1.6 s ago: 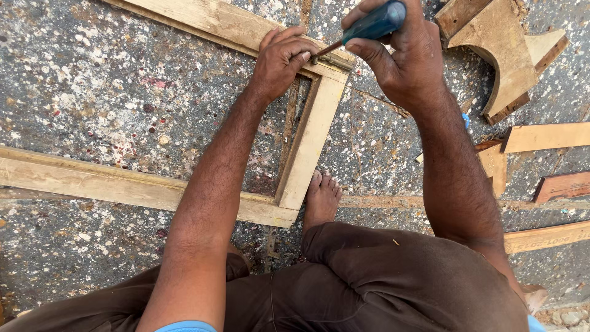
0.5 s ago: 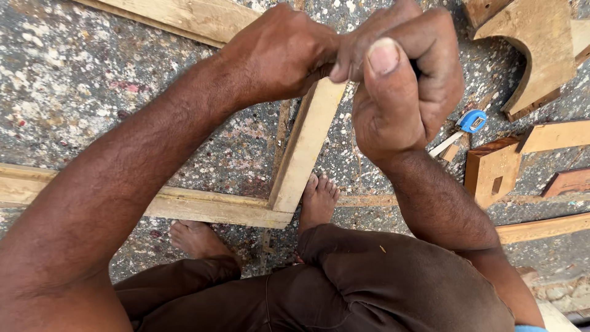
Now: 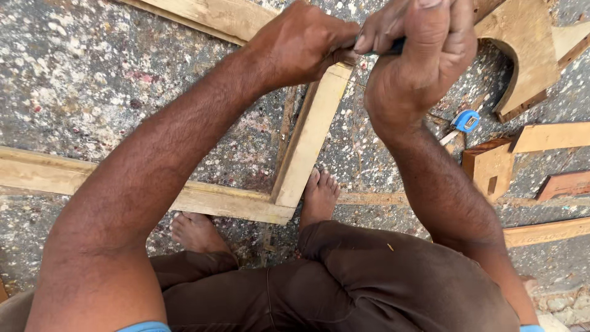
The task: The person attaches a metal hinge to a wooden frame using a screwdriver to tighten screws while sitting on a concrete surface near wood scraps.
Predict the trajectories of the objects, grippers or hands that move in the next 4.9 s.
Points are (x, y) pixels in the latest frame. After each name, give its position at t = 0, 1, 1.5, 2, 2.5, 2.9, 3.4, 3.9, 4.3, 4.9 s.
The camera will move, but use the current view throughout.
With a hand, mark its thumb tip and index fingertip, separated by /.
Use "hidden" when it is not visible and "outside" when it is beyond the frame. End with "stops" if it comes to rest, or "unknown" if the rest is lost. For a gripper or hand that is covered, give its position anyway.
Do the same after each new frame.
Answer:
screwdriver with teal handle: (369, 46) (356, 52) (363, 48) (394, 48) (435, 87) (430, 76) (425, 52) (411, 77) (429, 69) (429, 86)
left hand: (356, 57)/(343, 50) (355, 55)/(360, 47) (361, 52)/(357, 49) (376, 38)/(364, 51) (365, 52)/(382, 50) (361, 47)/(380, 45) (364, 43)/(380, 41) (359, 63)/(372, 58) (359, 66)/(373, 64) (365, 57)/(380, 62)
right hand: (429, 7)/(399, 31) (424, 13)/(398, 67) outside/(405, 56) (418, 59)/(420, 35) (443, 106)/(439, 112) (421, 91)/(434, 95) (411, 53)/(409, 33) (392, 87)/(398, 68) (445, 88)/(404, 63) (422, 97)/(435, 77)

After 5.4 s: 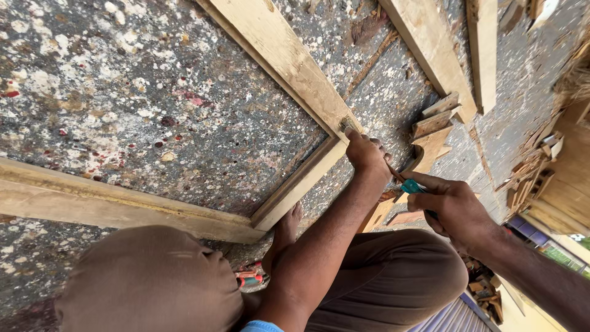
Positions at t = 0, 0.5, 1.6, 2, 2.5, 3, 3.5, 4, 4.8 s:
screwdriver with teal handle: (406, 184) (403, 181) (403, 176) (406, 172) (389, 185) (385, 180) (383, 167) (378, 182) (398, 199)
left hand: (347, 132)/(366, 139) (346, 129)/(362, 138) (351, 132)/(372, 143) (354, 127)/(376, 136) (354, 129)/(369, 144) (342, 132)/(361, 146) (336, 118)/(356, 135) (344, 125)/(357, 142) (375, 162)/(367, 165)
right hand: (414, 202)/(409, 182) (409, 196)/(399, 167) (411, 178)/(404, 164) (416, 178)/(404, 154) (409, 197)/(395, 179) (406, 186)/(389, 172) (394, 175)/(382, 156) (393, 193)/(380, 174) (409, 223)/(416, 201)

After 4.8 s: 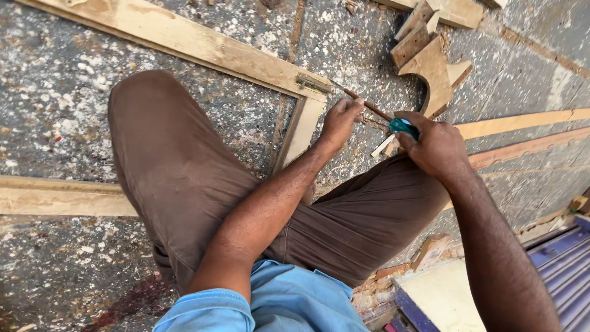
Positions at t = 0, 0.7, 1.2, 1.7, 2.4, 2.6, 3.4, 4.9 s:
screwdriver with teal handle: (393, 123) (383, 130) (381, 128) (379, 126) (370, 113) (371, 116) (381, 102) (390, 109)
left hand: (361, 100)/(362, 108) (343, 98)/(346, 106) (341, 96)/(349, 102) (340, 96)/(348, 102) (336, 91)/(351, 91) (333, 91)/(347, 92) (333, 87)/(352, 88) (359, 89)/(365, 94)
right hand: (399, 137)/(401, 114) (391, 142)/(390, 126) (392, 139)/(385, 119) (389, 136)/(385, 117) (369, 114)/(365, 119) (376, 119)/(372, 121) (389, 115)/(370, 99) (411, 128)/(390, 106)

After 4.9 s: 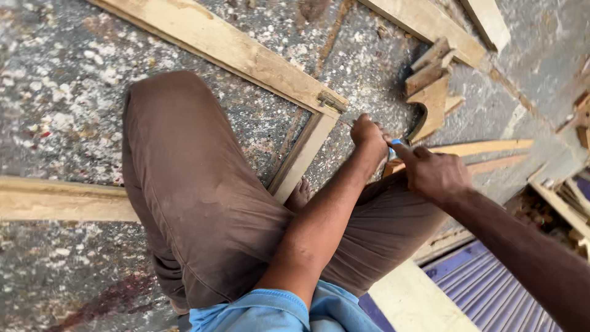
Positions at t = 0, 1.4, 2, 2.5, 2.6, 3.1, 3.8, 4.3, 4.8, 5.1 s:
screwdriver with teal handle: (395, 145) (399, 152) (401, 157) (394, 150) (396, 149) (396, 151) (395, 153) (396, 143) (400, 145) (402, 149)
left hand: (363, 116)/(369, 123) (358, 115)/(368, 122) (354, 112)/(364, 120) (354, 111)/(369, 120) (352, 110)/(366, 119) (350, 111)/(364, 120) (348, 114)/(347, 118) (360, 117)/(369, 123) stops
right hand: (416, 170)/(398, 145) (410, 161)/(401, 154) (419, 177)/(407, 150) (406, 170)/(403, 146) (409, 171)/(393, 147) (410, 174)/(396, 150) (405, 174)/(402, 157) (422, 170)/(396, 150) (415, 163)/(400, 147) (411, 162)/(401, 144)

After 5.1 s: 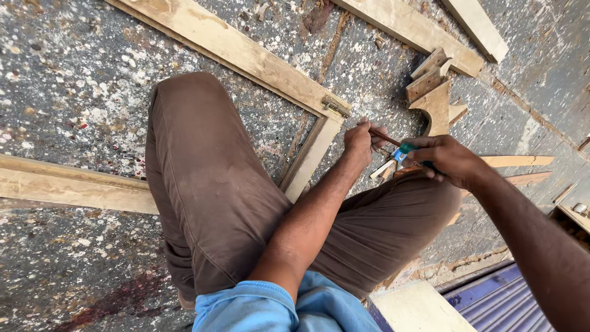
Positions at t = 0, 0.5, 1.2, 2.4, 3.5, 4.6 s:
screwdriver with teal handle: (403, 147) (408, 145) (400, 145) (387, 128) hidden hidden
left hand: (365, 121)/(376, 125) (364, 118)/(376, 124) (369, 121)/(372, 123) (353, 115)/(352, 121) (340, 68)/(337, 74) (339, 85)/(340, 75)
right hand: (411, 156)/(402, 141) (417, 159)/(411, 142) (404, 158)/(406, 127) (410, 138)/(408, 133) (390, 99)/(405, 82) (398, 92)/(407, 79)

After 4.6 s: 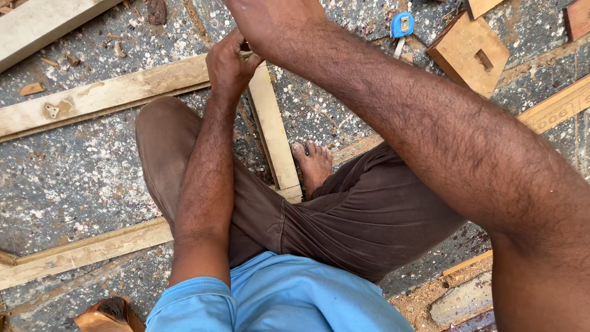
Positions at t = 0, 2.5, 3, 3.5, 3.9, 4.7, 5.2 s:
screwdriver with teal handle: hidden hidden (251, 35) (254, 42) (286, 34) (301, 30) (315, 33)
left hand: (265, 46)/(255, 39) (252, 52)/(254, 50) (255, 52)/(255, 46) (259, 51)/(260, 48) (263, 54)/(261, 54) (286, 48)/(291, 40) (284, 40)/(292, 32)

